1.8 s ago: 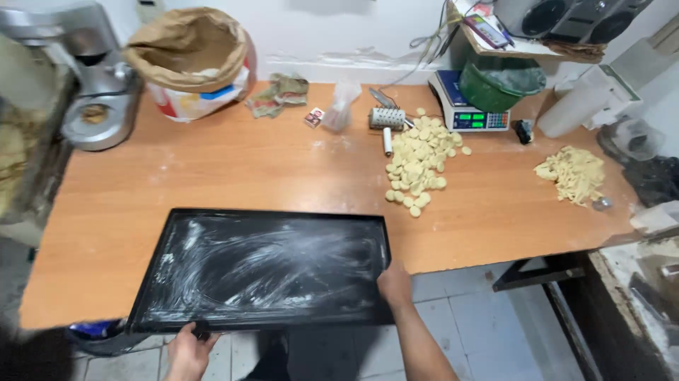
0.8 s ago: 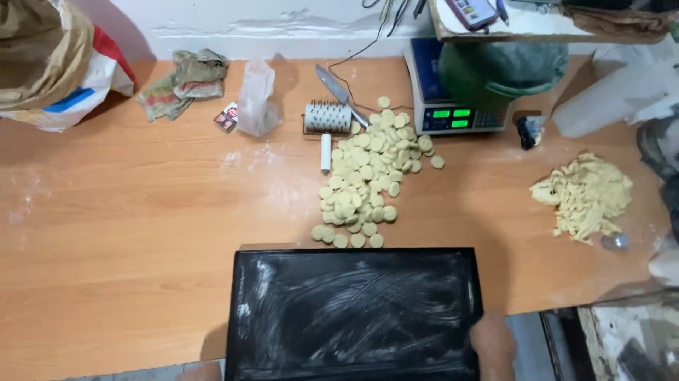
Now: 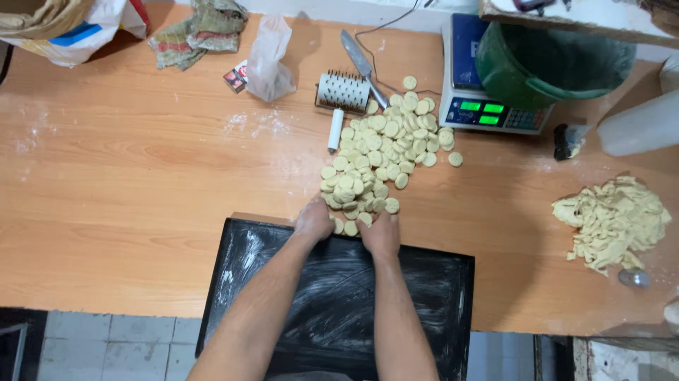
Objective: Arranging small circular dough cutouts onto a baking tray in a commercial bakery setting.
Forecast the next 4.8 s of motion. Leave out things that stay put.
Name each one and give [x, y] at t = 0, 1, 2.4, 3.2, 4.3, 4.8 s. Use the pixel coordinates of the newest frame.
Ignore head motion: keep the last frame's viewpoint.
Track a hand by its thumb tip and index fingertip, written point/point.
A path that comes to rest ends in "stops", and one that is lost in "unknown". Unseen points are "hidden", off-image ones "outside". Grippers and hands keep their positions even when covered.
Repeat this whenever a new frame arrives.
small handful of dough rounds: [335, 223] [311, 233] [298, 287] [270, 310] [275, 296] [260, 302]
left hand: [330, 224]/[320, 208] [315, 228]/[320, 220] [295, 262]/[315, 260] [270, 289]/[290, 288] [271, 274]/[297, 284] [266, 277]/[290, 291]
right hand: [359, 222]/[378, 219] [342, 238]/[363, 221] [316, 236]/[316, 233] [323, 226]/[325, 199] [285, 284]/[283, 274] [263, 290]/[265, 281]

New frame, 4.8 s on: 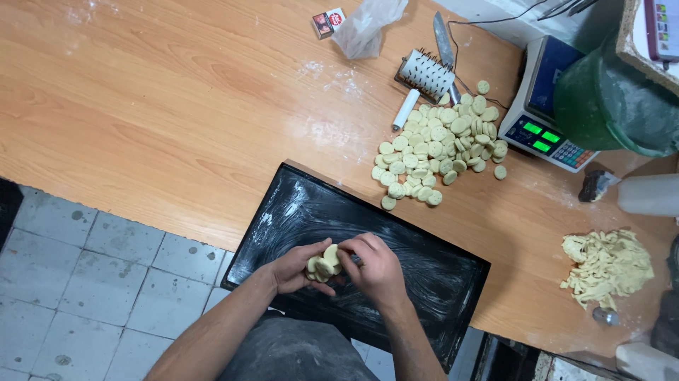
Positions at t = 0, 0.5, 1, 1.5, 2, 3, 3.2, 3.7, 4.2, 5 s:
small handful of dough rounds: [324, 264] [319, 265] [312, 259] [288, 258] [265, 259] [215, 268] [214, 269] [200, 230] [188, 208] [207, 216]
round dough cutout: hidden hidden hidden hidden hidden [300, 220] [296, 183] [283, 170] stops
round dough cutout: hidden hidden hidden hidden hidden hidden hidden [298, 195] [276, 183] [275, 182]
round dough cutout: hidden hidden [373, 249] [373, 249] [373, 249] [373, 249] [373, 249] [373, 249] [373, 249] [305, 220]
left hand: [326, 239]/[345, 258] [325, 240]/[340, 261] [317, 234]/[339, 250] [294, 232]/[315, 250] [273, 234]/[296, 253] [211, 241]/[240, 251] [210, 242]/[240, 250] [204, 211]/[232, 222] [195, 188]/[221, 204] [215, 197]/[239, 213]
right hand: [338, 255]/[343, 247] [337, 253]/[342, 249] [358, 279]/[356, 281] [361, 353]/[356, 357] [363, 358]/[352, 355] [289, 224]/[302, 210] [289, 193]/[306, 181] [287, 194]/[300, 187] [274, 193]/[290, 178] [298, 217]/[316, 218]

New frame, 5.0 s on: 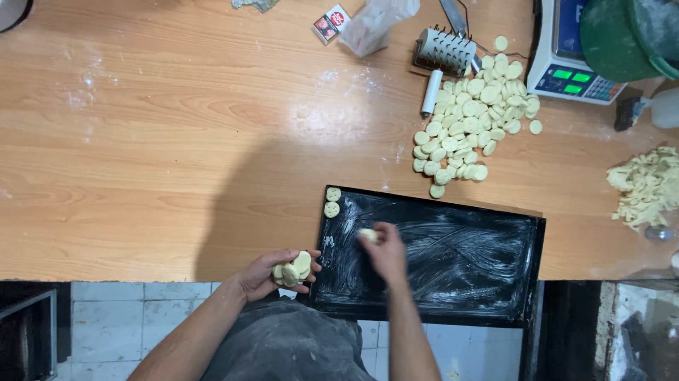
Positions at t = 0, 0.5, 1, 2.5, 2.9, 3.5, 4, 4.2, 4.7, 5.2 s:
small handful of dough rounds: [292, 270] [288, 271] [287, 271] [276, 271] [274, 280] [286, 283] [300, 290] [294, 286] [317, 314] [319, 320]
round dough cutout: [368, 235] [333, 225] [339, 223] stops
round dough cutout: hidden hidden hidden [295, 223] [297, 228] [337, 271] stops
round dough cutout: hidden hidden hidden hidden hidden [303, 272] [321, 285] [344, 287] [345, 295] [337, 294]
left hand: [295, 251]/[317, 255] [290, 251]/[312, 255] [293, 249]/[309, 259] [281, 258]/[296, 257] [276, 266]/[293, 261] [291, 268]/[310, 265] [308, 277]/[322, 268] [305, 269]/[308, 278] [324, 295]/[327, 306] [327, 325]/[331, 317]
right hand: [363, 236]/[377, 229] [332, 236]/[341, 221] [329, 247]/[336, 242] [328, 268]/[337, 254] [294, 231]/[305, 224] [335, 286]/[345, 275] [322, 295]/[332, 282] [338, 297]/[348, 291] [347, 313]/[354, 300] [358, 315]/[364, 306]

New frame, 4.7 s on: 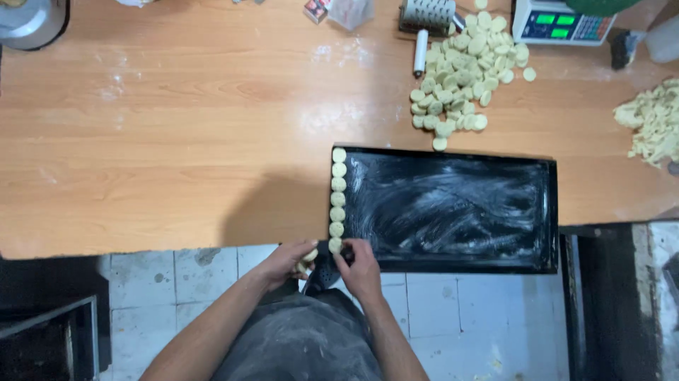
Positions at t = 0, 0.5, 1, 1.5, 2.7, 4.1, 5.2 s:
large handful of dough rounds: hidden hidden hidden hidden hidden [442, 118] [396, 101]
round dough cutout: hidden [344, 260] [333, 262] [328, 259] stops
round dough cutout: hidden hidden [321, 265] [347, 168] [348, 153] stops
round dough cutout: hidden hidden hidden [291, 226] [347, 179] hidden [349, 167]
left hand: [312, 241]/[316, 253] [318, 274]/[323, 268] [317, 270]/[319, 256] [301, 230]/[304, 225] [295, 179]/[305, 184] [426, 122]/[412, 85] [371, 100]/[390, 91]
right hand: [335, 256]/[342, 244] [348, 260]/[355, 254] [340, 260]/[344, 252] [347, 174]/[353, 167] [343, 177]/[352, 174] [439, 134]/[468, 97] [411, 113]/[412, 94]

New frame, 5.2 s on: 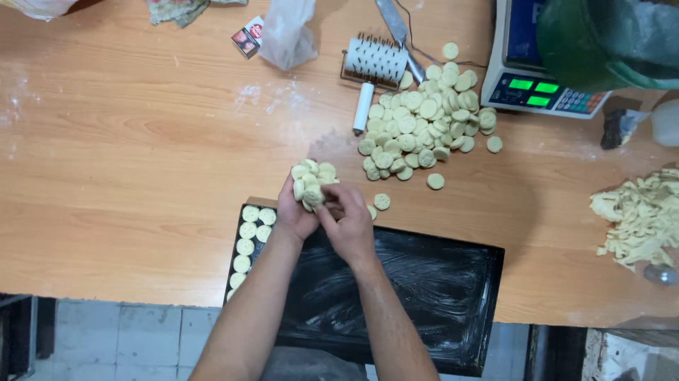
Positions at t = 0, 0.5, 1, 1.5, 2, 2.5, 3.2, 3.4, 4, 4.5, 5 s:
large handful of dough rounds: [313, 183] [262, 233] [182, 292] [176, 302] [189, 294] [183, 305] [181, 312] [176, 310] [186, 304] [191, 318] [173, 340]
round dough cutout: hidden hidden hidden hidden [235, 298] [261, 282] [262, 277] stops
left hand: [294, 170]/[317, 163] [242, 211]/[273, 213] [151, 270]/[194, 269] [145, 276]/[192, 278] [159, 269]/[200, 271] [153, 276]/[195, 278] [161, 280]/[204, 284] [164, 280]/[202, 283] [168, 284]/[202, 286] [171, 293]/[208, 296] [184, 296]/[210, 300]
right hand: [316, 210]/[322, 186] [255, 262]/[266, 249] [260, 265]/[271, 255] [244, 278]/[254, 265] [208, 323]/[222, 310] [244, 295]/[254, 287] [186, 318]/[203, 303] [163, 332]/[173, 319] [243, 318]/[250, 305] [237, 318]/[243, 303] [158, 337]/[164, 314]

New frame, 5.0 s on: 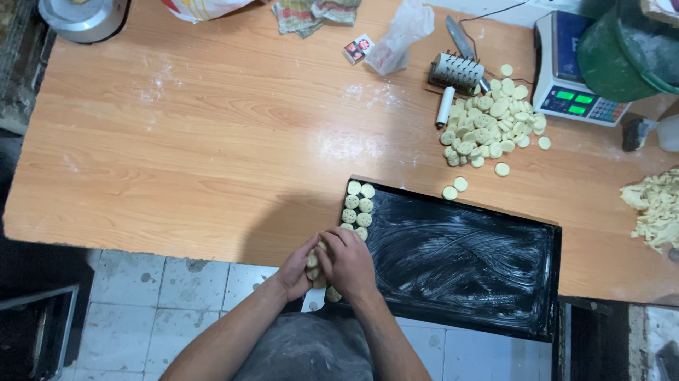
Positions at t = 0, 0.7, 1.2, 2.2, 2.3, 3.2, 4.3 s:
large handful of dough rounds: [316, 265] [298, 266] [284, 264] [305, 258] [307, 261] [314, 272] [327, 278]
left hand: [315, 235]/[334, 241] [294, 234]/[316, 239] [279, 236]/[300, 243] [294, 235]/[318, 241] [297, 236]/[319, 242] [305, 252]/[327, 256] [314, 256]/[335, 259]
right hand: [317, 251]/[322, 234] [295, 252]/[298, 239] [281, 256]/[281, 242] [348, 275]/[353, 266] [347, 277]/[351, 268] [354, 283]/[361, 266] [369, 284]/[374, 277]

